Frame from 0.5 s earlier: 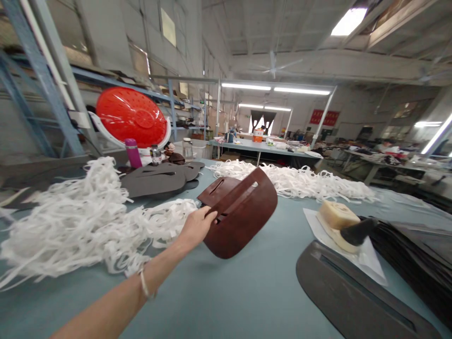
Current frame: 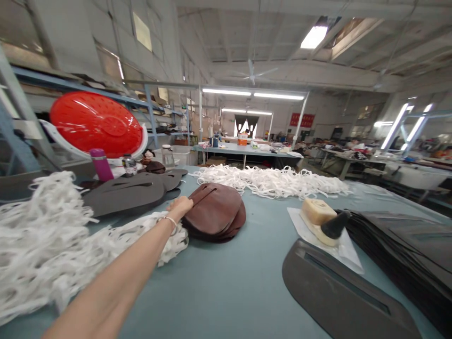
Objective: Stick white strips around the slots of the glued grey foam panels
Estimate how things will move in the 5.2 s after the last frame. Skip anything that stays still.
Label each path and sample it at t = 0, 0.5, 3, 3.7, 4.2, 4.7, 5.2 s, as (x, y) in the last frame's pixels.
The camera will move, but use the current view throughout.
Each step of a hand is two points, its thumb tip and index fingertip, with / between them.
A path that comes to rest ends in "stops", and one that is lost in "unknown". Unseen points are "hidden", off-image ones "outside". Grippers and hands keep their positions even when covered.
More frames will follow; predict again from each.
grey slotted foam panel: (343, 297) (343, 297) outside outside outside outside outside
left hand: (193, 200)/(187, 201) (201, 202)/(194, 200) outside outside/(172, 322) outside/(167, 324) outside/(152, 327) (165, 253)/(169, 233)

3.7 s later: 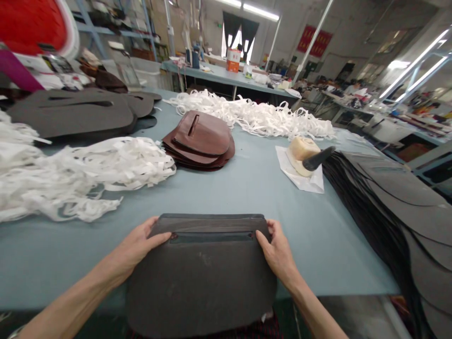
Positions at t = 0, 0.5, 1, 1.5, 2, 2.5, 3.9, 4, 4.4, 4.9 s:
grey slotted foam panel: (203, 273) (207, 269) (193, 247) (207, 272) (207, 272) (207, 272) (207, 272) (207, 272) (207, 272) (204, 254)
long white strip: hidden hidden hidden (112, 154) (205, 208) (208, 232) (225, 212) (226, 213) (210, 210) (184, 209)
left hand: (172, 230)/(171, 221) (176, 231)/(166, 221) (148, 230)/(152, 223) (151, 173)/(149, 153) (154, 163)/(142, 142) (174, 232)/(174, 239) (175, 226)/(180, 221) (172, 234)/(184, 221) (191, 233)/(195, 216) (187, 225)/(188, 210)
right hand: (259, 231)/(261, 223) (243, 231)/(254, 221) (218, 214)/(224, 207) (166, 164)/(169, 173) (238, 221)/(241, 230) (253, 240)/(254, 252) (261, 227)/(259, 233) (261, 227)/(260, 232) (238, 230)/(228, 219) (211, 213)/(215, 217)

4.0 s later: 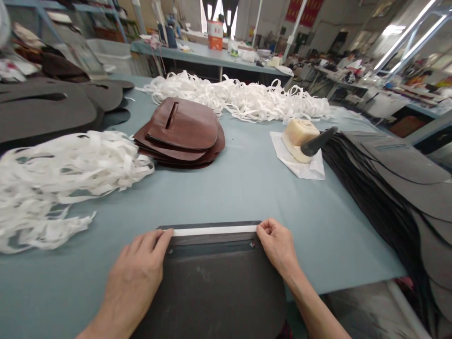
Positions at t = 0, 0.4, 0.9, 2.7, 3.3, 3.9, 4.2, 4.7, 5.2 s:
grey slotted foam panel: (210, 284) (210, 284) (200, 262) (175, 266) (194, 276) stops
long white strip: (214, 231) (200, 228) (181, 225) (198, 233) stops
white strip: hidden hidden hidden (50, 241) (73, 252) (140, 228) (153, 242) (144, 238) (143, 234)
left hand: (158, 250)/(172, 232) (180, 246)/(184, 225) (174, 238)/(175, 219) (46, 251)/(56, 236) (60, 257)/(67, 251) (54, 247)/(22, 222) (117, 239)/(133, 233) (136, 239)/(147, 234) (140, 239)/(139, 241)
right hand: (262, 227)/(261, 234) (236, 235)/(223, 223) (202, 219)/(209, 222) (184, 238)/(182, 230) (102, 243)/(93, 243) (155, 227)/(162, 226) (168, 228)/(174, 222) (190, 222)/(199, 217) (146, 239)/(157, 238)

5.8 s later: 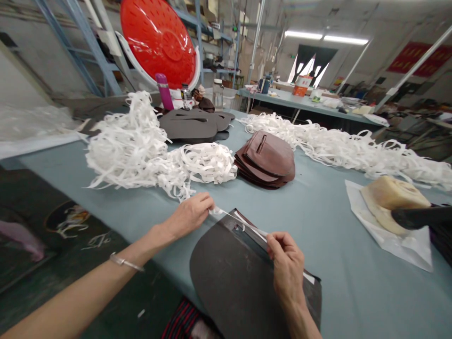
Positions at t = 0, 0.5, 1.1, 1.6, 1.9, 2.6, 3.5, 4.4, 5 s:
white strip: (244, 223) (260, 237) (273, 245) (271, 240) (287, 265) (283, 276) (281, 263) (298, 268) (290, 263)
left hand: (207, 209)/(213, 213) (194, 185)/(199, 176) (248, 228)/(248, 231) (214, 241)/(217, 243) (266, 266)/(266, 266) (237, 255)/(234, 263) (232, 241)/(231, 246) (230, 262)/(252, 255) (251, 275)/(273, 268)
right hand: (272, 234)/(272, 244) (280, 243)/(280, 252) (292, 257)/(294, 263) (282, 262)/(281, 258) (285, 279)/(279, 272) (315, 302)/(308, 300) (312, 296)/(312, 306) (319, 300)/(317, 310) (304, 300)/(291, 284)

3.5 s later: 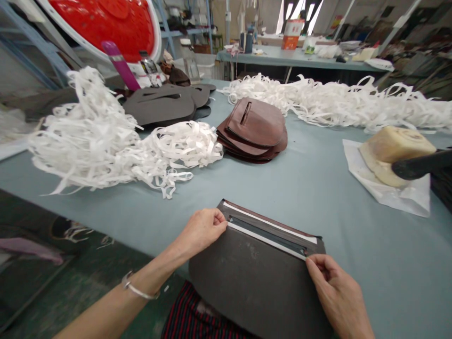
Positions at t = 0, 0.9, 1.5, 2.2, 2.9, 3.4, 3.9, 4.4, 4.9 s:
grey slotted foam panel: (256, 269) (256, 269) (256, 269) (236, 253) (239, 254) (239, 254) (239, 254) (243, 262) (257, 230)
white strip: (266, 241) (275, 241) (269, 239) (226, 237) stops
left hand: (223, 223)/(223, 227) (223, 242)/(246, 232) (246, 251)/(268, 241) (216, 200)/(217, 184) (214, 215)/(225, 202) (219, 217)/(229, 211) (218, 218)/(229, 212) (233, 245)/(230, 213) (254, 215)/(260, 210)
right hand: (309, 260)/(309, 268) (316, 263)/(314, 271) (300, 266)/(287, 252) (273, 244)/(269, 237) (234, 211)/(227, 211) (236, 222)/(232, 219) (291, 273)/(280, 261) (291, 273)/(279, 261) unknown

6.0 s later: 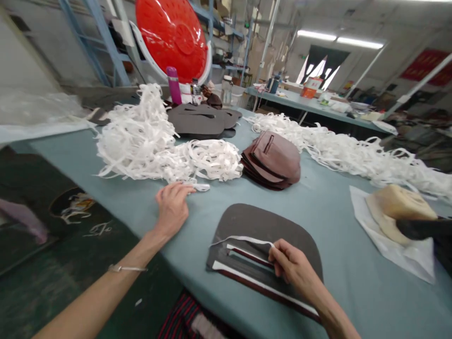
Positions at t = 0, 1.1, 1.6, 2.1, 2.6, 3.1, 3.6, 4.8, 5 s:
white strip: (242, 238) (256, 256) (251, 259) (251, 264) (250, 261) (249, 262) (252, 263) stops
left hand: (189, 200)/(201, 194) (224, 228)/(222, 232) (216, 233)/(215, 237) (219, 236)/(216, 233) (214, 233)/(215, 238) (213, 233)/(213, 238) (213, 246)/(226, 238) (228, 272)/(241, 253) (228, 272)/(242, 252)
right hand: (270, 247)/(271, 260) (287, 277)/(286, 287) (283, 286)/(284, 294) (287, 291)/(286, 289) (284, 291)/(283, 300) (283, 290)/(284, 298) (289, 290)/(289, 301) (291, 296)/(290, 302) (291, 292)/(293, 301)

